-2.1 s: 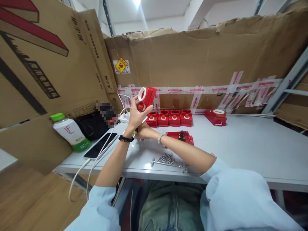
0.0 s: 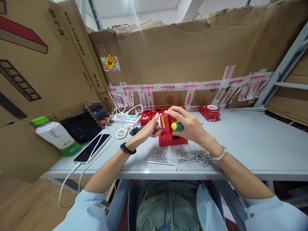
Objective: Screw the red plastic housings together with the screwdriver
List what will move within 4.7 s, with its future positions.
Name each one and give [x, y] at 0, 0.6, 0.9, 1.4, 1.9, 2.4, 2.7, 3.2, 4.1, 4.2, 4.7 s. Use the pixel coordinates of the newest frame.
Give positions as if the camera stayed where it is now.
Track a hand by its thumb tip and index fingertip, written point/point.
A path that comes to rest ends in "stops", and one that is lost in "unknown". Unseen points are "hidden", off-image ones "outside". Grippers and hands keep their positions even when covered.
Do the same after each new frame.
green and yellow screwdriver: [178, 127] [183, 121] [182, 122] [187, 118] [179, 126] [182, 123] [186, 120] [197, 111] [187, 127] [190, 126] [209, 112]
red plastic housing cover: [167, 127] [171, 118] [171, 117] [178, 114] [166, 123] [172, 118] [174, 115] [171, 117] [173, 132] [176, 132] [199, 114]
white plastic ring: [160, 121] [163, 118] [164, 116] [168, 113] [160, 119] [122, 127] hidden hidden hidden hidden hidden
red plastic base plate: [173, 140] [173, 140] [173, 140] [173, 140] [173, 140] [173, 140] [173, 140] [173, 140] [173, 140] [178, 140] [199, 122]
left hand: [160, 111]/[160, 129] [163, 118]/[164, 111] [164, 125]/[164, 110] [163, 122]/[164, 118] [160, 114]/[162, 115] [127, 127]/[127, 121] [136, 128]/[137, 117] [172, 131]/[169, 109] [171, 144]/[172, 122] [170, 144]/[171, 123] [170, 143]/[171, 126]
right hand: [175, 126]/[165, 113] [169, 131]/[172, 107] [170, 129]/[172, 106] [173, 124]/[178, 103] [171, 127]/[166, 111] [171, 126]/[174, 105] [171, 127]/[177, 104] [179, 119]/[186, 98] [182, 139]/[180, 130] [186, 138]/[187, 129] [200, 119]/[209, 117]

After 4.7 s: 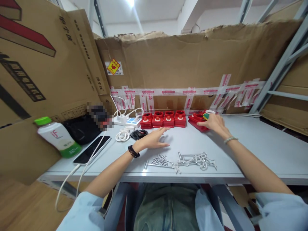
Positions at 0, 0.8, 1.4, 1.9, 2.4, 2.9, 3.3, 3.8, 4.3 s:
green and yellow screwdriver: [206, 116] [213, 113] [232, 123] [206, 132] [189, 124] [185, 130] [176, 136] [181, 139] [203, 145]
red plastic housing cover: [198, 119] [191, 117] stops
red housing with white ring: [210, 113] [206, 116] [217, 126] [190, 137] [166, 136] [166, 130] [157, 122] [158, 125] [166, 139]
left hand: [169, 146]/[171, 129] [168, 146]/[170, 131] [167, 147]/[169, 133] [168, 142]/[170, 129] [167, 145]/[169, 126] [167, 140]/[167, 120] [159, 131]/[157, 113] [161, 133]/[160, 116] [169, 149]/[171, 130]
right hand: [198, 123]/[206, 121] [203, 117]/[215, 113] [221, 129]/[229, 124] [199, 143]/[196, 129] [178, 130]/[180, 130] [178, 136]/[181, 138] [174, 141]/[175, 141] [182, 143]/[185, 143] [199, 152]/[205, 150]

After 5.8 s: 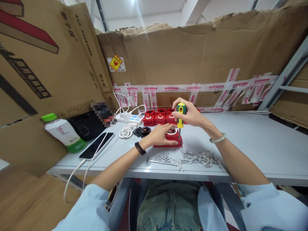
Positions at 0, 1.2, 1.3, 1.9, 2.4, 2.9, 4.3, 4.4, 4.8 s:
green and yellow screwdriver: [181, 116] [181, 115] [181, 114] [181, 114] [182, 114] [183, 114] [185, 110] stops
left hand: [178, 144]/[177, 128] [185, 132]/[183, 126] [184, 132]/[183, 131] [185, 133]/[182, 128] [182, 142]/[179, 137] [181, 138]/[177, 138] [178, 144]/[179, 127] stops
right hand: [173, 113]/[174, 110] [173, 113]/[175, 107] [174, 113]/[175, 107] [174, 113]/[175, 107] [175, 112]/[176, 106] [178, 110]/[178, 103] [181, 105]/[184, 102] stops

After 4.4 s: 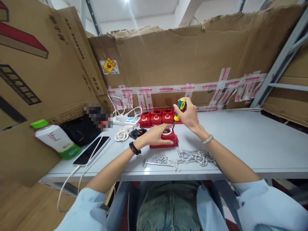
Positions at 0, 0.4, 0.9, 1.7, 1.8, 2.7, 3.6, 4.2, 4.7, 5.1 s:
green and yellow screwdriver: [179, 110] [178, 111] [173, 110] [173, 111] [171, 111] [175, 110] [179, 108] [189, 101] [186, 104] [176, 112]
red housing with white ring: [165, 139] [165, 139] [165, 139] [165, 139] [165, 139] [165, 139] [165, 139] [165, 139] [165, 139] [176, 137]
left hand: [173, 144]/[173, 127] [173, 144]/[173, 125] [173, 145]/[172, 125] [176, 124]/[172, 125] [176, 123]/[172, 123] [176, 123]/[173, 125] [173, 129]/[169, 130] [161, 146]/[162, 148] [155, 142]/[156, 132] [171, 146]/[169, 133]
right hand: [174, 105]/[178, 103] [172, 105]/[177, 103] [168, 109]/[168, 101] [168, 110]/[169, 102] [167, 110]/[168, 104] [168, 107]/[171, 103] [172, 103]/[180, 104] [185, 92]/[191, 95] [182, 95]/[188, 98] [169, 105]/[177, 108]

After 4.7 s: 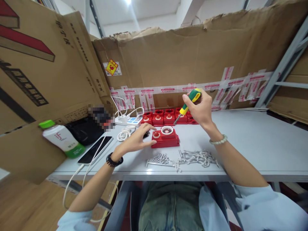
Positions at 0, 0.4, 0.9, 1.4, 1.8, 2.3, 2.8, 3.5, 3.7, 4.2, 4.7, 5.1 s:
green and yellow screwdriver: [188, 104] [177, 112] [174, 118] [173, 119] [174, 119] [171, 118] [168, 118] [171, 117] [175, 118] [174, 116] [175, 115] [186, 106]
red housing with white ring: [165, 137] [178, 137] stops
left hand: [157, 142]/[158, 132] [173, 147]/[170, 133] [176, 147]/[174, 136] [177, 147]/[174, 135] [176, 148]/[175, 136] [175, 135]/[173, 136] [176, 135]/[174, 137] [176, 132]/[173, 134] [177, 132]/[173, 131] [175, 140]/[172, 137] [175, 139]/[168, 140] [170, 137]/[168, 138]
right hand: [183, 95]/[189, 99] [171, 106]/[178, 108] [167, 114]/[175, 115] [165, 116]/[175, 116] [167, 125]/[163, 116] [164, 120]/[164, 113] [162, 120]/[163, 115] [164, 117]/[166, 112] [164, 117]/[166, 110] [165, 113]/[175, 115] [166, 113]/[172, 110] [178, 99]/[185, 103]

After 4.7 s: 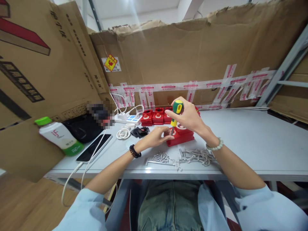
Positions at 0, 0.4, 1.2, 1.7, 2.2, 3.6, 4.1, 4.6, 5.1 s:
green and yellow screwdriver: [176, 114] [188, 104] [171, 109] [166, 109] [169, 107] [168, 108] stops
left hand: [175, 138]/[169, 138] [170, 136]/[169, 136] [177, 142]/[172, 131] [177, 142]/[171, 133] stops
right hand: [166, 111]/[173, 108] [180, 96]/[187, 100] [166, 106]/[172, 107] [159, 108]/[164, 101] [164, 101]/[168, 98] [164, 103]/[169, 99] [161, 106]/[166, 101] [161, 107]/[163, 103] [163, 111]/[162, 99]

